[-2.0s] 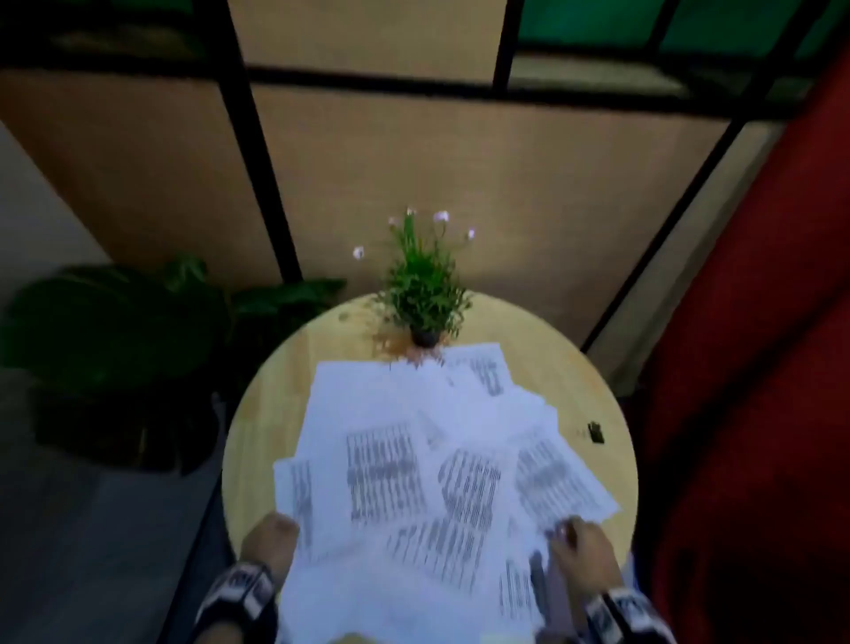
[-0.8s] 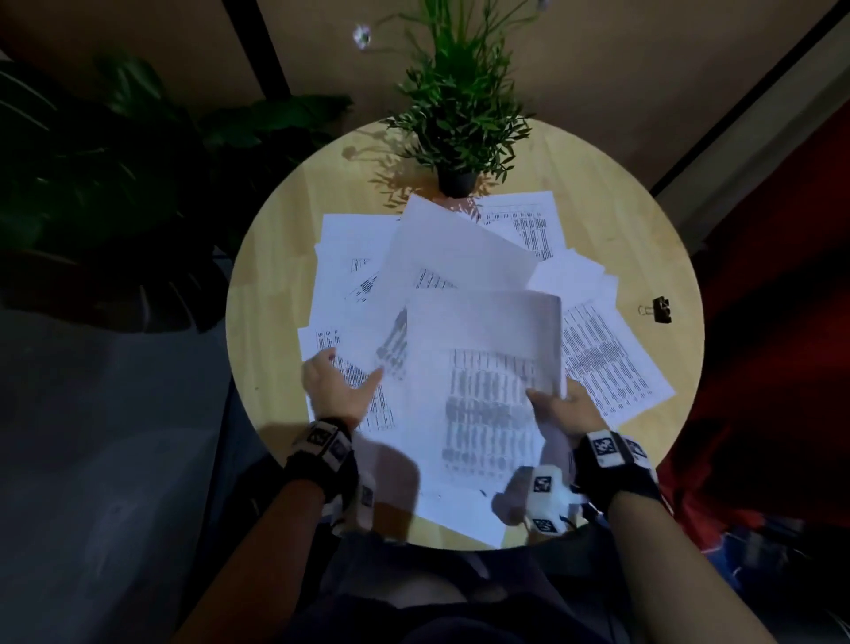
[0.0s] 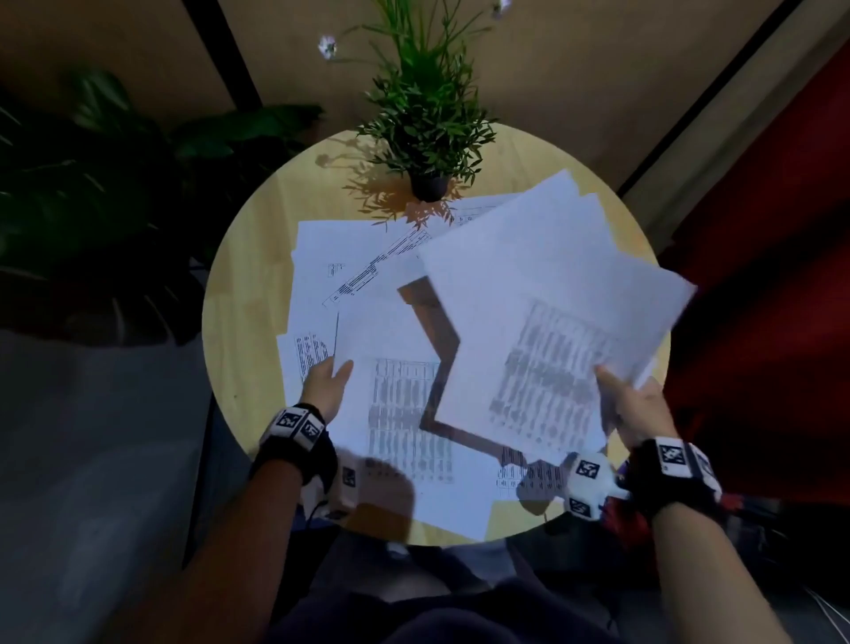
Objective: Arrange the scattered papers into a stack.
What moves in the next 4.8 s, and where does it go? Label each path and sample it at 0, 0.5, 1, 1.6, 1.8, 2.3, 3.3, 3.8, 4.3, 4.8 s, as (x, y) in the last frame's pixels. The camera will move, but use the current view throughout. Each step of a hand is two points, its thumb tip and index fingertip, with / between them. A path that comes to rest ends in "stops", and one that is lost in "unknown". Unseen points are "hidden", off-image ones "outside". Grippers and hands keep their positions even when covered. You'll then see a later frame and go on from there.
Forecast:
stack of printed papers: (538, 332) (425, 406) (390, 407) (348, 409) (358, 406) (345, 407) (343, 414) (343, 415) (346, 412) (354, 399)
printed paper sheet: (572, 346) (572, 346) (572, 346) (552, 358) (540, 358) (504, 383) (473, 376) (511, 358) (450, 340) hidden
left hand: (350, 357)/(333, 356) (349, 369)/(355, 390) (372, 381)/(343, 388) (310, 407)/(289, 414) (318, 417)/(304, 434) (299, 423)/(273, 435) (290, 428)/(284, 425) (295, 424)/(285, 430) (301, 393)/(307, 407) (305, 400)/(272, 394)
right hand: (598, 363)/(600, 369) (526, 420)/(531, 407) (464, 395)/(458, 400) (440, 390)/(481, 362) (432, 403)/(475, 363) (407, 403)/(433, 412) (491, 401)/(542, 356) (527, 392)/(543, 389) (473, 369)/(484, 363) (451, 351)/(488, 335)

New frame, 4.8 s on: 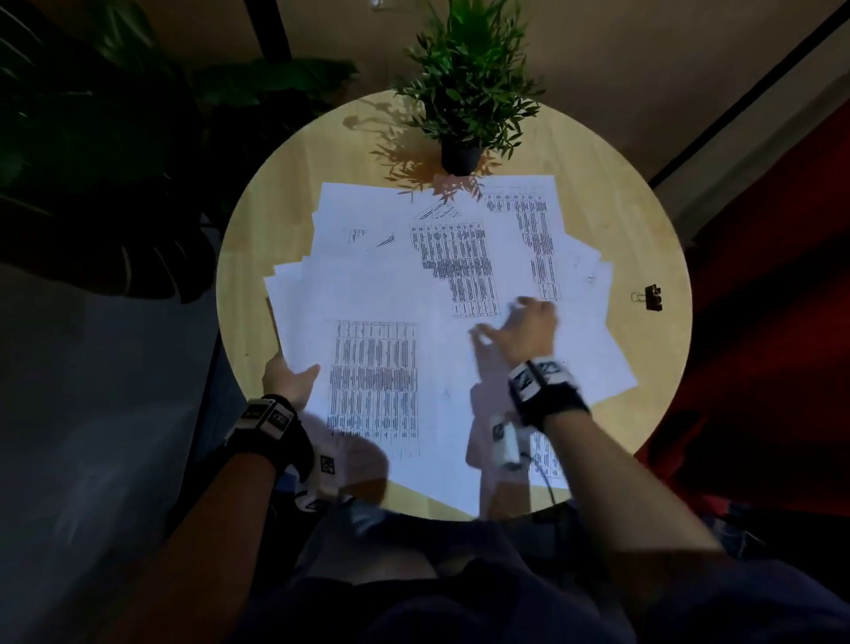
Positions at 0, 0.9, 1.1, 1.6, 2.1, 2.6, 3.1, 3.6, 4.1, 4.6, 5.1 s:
stack of printed papers: (365, 369) (369, 368) (370, 370) (375, 370) (376, 370) (383, 367) (392, 339) (364, 375) (367, 363) (332, 370) (358, 379)
printed paper sheet: (456, 266) (461, 256) (460, 233) (738, 103) (637, 305) (532, 275) (474, 301) (448, 316) hidden hidden hidden
left hand: (318, 364)/(285, 356) (324, 368)/(301, 359) (326, 367)/(300, 359) (329, 373)/(297, 367) (358, 362)/(333, 369) (344, 356)/(309, 368) (354, 327)/(352, 362) (318, 352)/(317, 370) (319, 356)/(287, 331) (284, 372)/(238, 359) (286, 374)/(259, 354)
right hand: (470, 329)/(508, 317) (464, 339)/(477, 331) (491, 313)/(499, 317) (677, 238)/(675, 235) (587, 340)/(582, 355) (518, 353)/(520, 367) (455, 358)/(461, 369) (501, 370)/(514, 348) (507, 368)/(564, 368) (491, 380)/(526, 377) (659, 300)/(650, 289)

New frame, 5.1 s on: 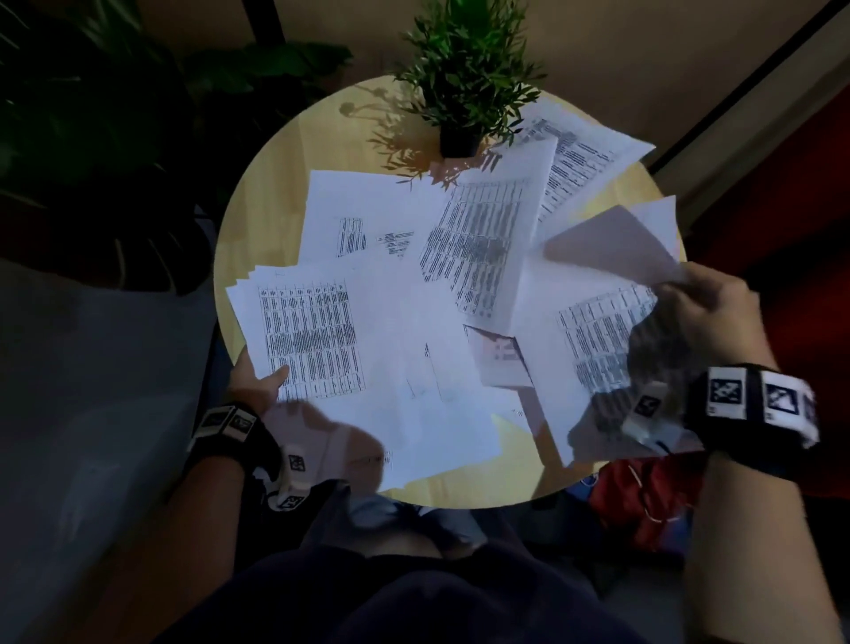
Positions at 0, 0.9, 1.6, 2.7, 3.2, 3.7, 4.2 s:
stack of printed papers: (359, 369) (389, 354) (375, 380) (304, 383) (317, 379) (315, 382) (347, 362)
left hand: (286, 365)/(259, 346) (354, 341)/(325, 354) (323, 327)/(314, 333) (247, 366)/(212, 372) (256, 375)/(209, 363) (255, 377)/(214, 366) (304, 324)/(266, 326)
right hand: (660, 287)/(651, 277) (517, 353)/(527, 361) (479, 328)/(471, 329) (516, 331)/(518, 335) (434, 388)/(439, 390) (533, 333)/(534, 333) (465, 337)/(460, 341)

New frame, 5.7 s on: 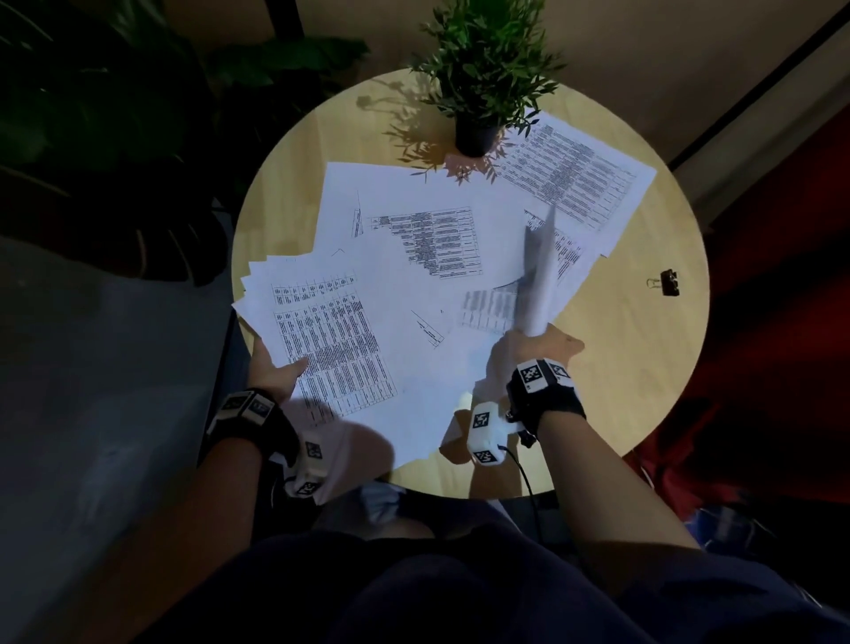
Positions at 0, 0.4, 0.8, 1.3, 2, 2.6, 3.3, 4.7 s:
stack of printed papers: (352, 356) (353, 354) (354, 354) (360, 356) (366, 371) (357, 347) (370, 342) (327, 319)
bunch of printed sheets: (525, 292) (506, 293) (522, 278) (692, 218) (392, 350) (446, 356) (395, 369) hidden
left hand: (307, 357)/(255, 335) (309, 359)/(255, 338) (310, 361)/(257, 341) (312, 358)/(261, 333) (311, 345)/(280, 332) (305, 338)/(295, 327) (317, 332)/(319, 314) (290, 326)/(250, 310)
right hand: (517, 335)/(534, 337) (531, 296)/(579, 300) (557, 312)/(551, 303) (749, 316)/(792, 293) (477, 345)/(482, 353) (525, 326)/(532, 324) (432, 337)/(421, 279) (482, 303)/(518, 302)

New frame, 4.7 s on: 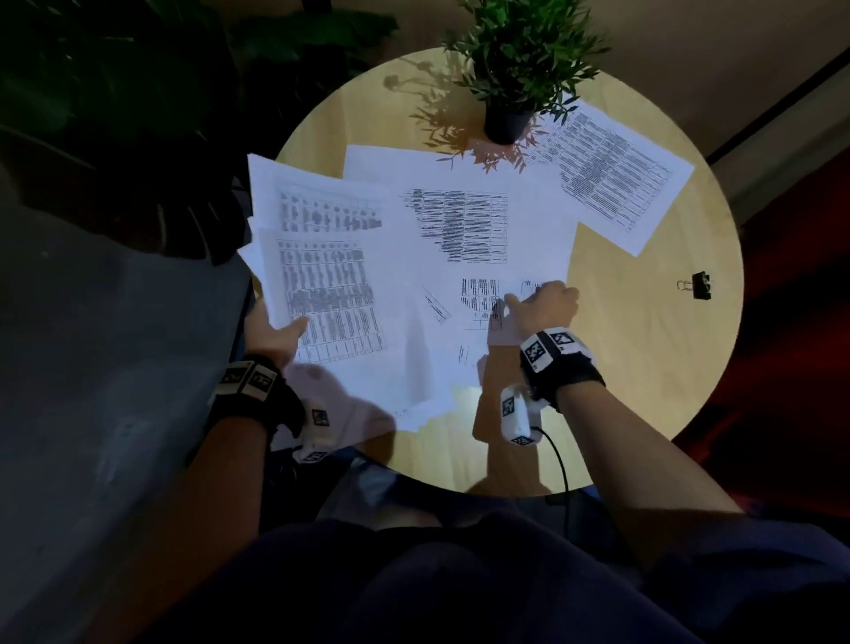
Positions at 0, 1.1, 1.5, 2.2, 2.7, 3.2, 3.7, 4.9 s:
stack of printed papers: (345, 305) (348, 335) (360, 326) (375, 323) (376, 323) (376, 324) (376, 324) (354, 317)
left hand: (308, 311)/(269, 293) (303, 344)/(255, 330) (305, 327)/(270, 322) (333, 322)/(303, 304) (320, 329)/(302, 309) (324, 329)/(297, 309) (320, 331)/(305, 320) (325, 322)/(291, 310)
right hand: (505, 296)/(541, 298) (555, 324)/(559, 325) (727, 284)/(756, 216) (442, 301)/(459, 307) (527, 260)/(553, 269) (635, 264)/(629, 252) (517, 258)/(542, 264) (538, 277)/(535, 277)

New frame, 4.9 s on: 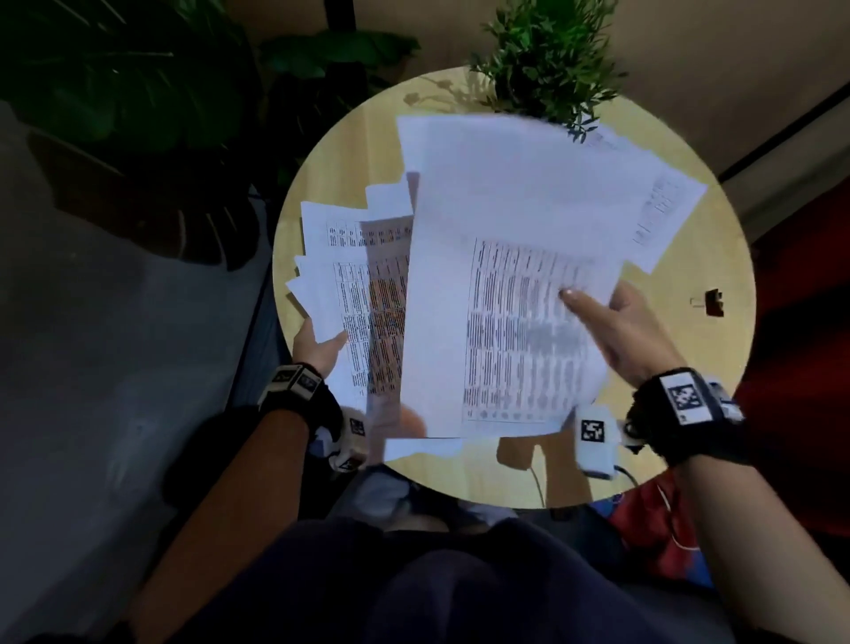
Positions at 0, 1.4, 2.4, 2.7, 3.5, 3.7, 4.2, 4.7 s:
stack of printed papers: (372, 325) (402, 341) (451, 297) (431, 304) (424, 313) (426, 312) (435, 323) (452, 354)
printed paper sheet: (660, 206) (660, 206) (623, 182) (611, 208) (578, 241) (570, 249) (585, 173) (473, 374)
left hand: (344, 330)/(310, 317) (354, 339)/(339, 322) (404, 306)/(388, 282) (382, 319)/(372, 296) (376, 319)/(359, 290) (377, 318)/(361, 296) (389, 331)/(351, 294) (407, 348)/(376, 322)
right hand: (560, 291)/(556, 291) (559, 157)/(542, 138) (583, 247)/(620, 226) (546, 320)/(559, 291) (565, 284)/(584, 266) (591, 278)/(643, 244) (622, 215)/(627, 192) (499, 379)/(550, 363)

